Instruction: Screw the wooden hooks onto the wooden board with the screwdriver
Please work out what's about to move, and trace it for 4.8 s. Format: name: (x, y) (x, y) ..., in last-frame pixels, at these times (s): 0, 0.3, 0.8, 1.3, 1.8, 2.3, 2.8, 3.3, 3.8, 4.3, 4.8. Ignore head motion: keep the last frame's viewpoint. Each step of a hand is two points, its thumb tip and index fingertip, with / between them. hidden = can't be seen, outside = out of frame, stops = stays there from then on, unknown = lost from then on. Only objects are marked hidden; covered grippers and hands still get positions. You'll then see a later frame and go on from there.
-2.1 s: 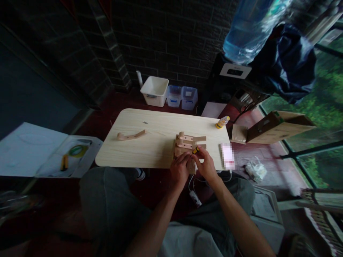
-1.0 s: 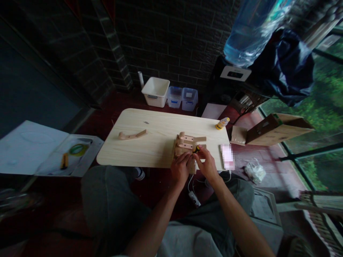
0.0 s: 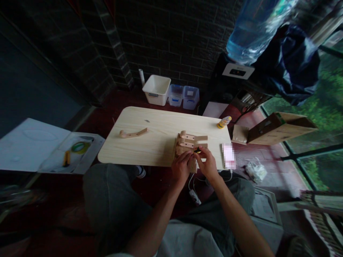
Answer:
left hand: (192, 158)/(194, 154) (192, 159)/(193, 154) (194, 161)/(193, 155) (191, 161)/(191, 160) (191, 165)/(192, 160) (190, 162)/(193, 157) (192, 161)/(192, 154) (193, 158)/(194, 154) stops

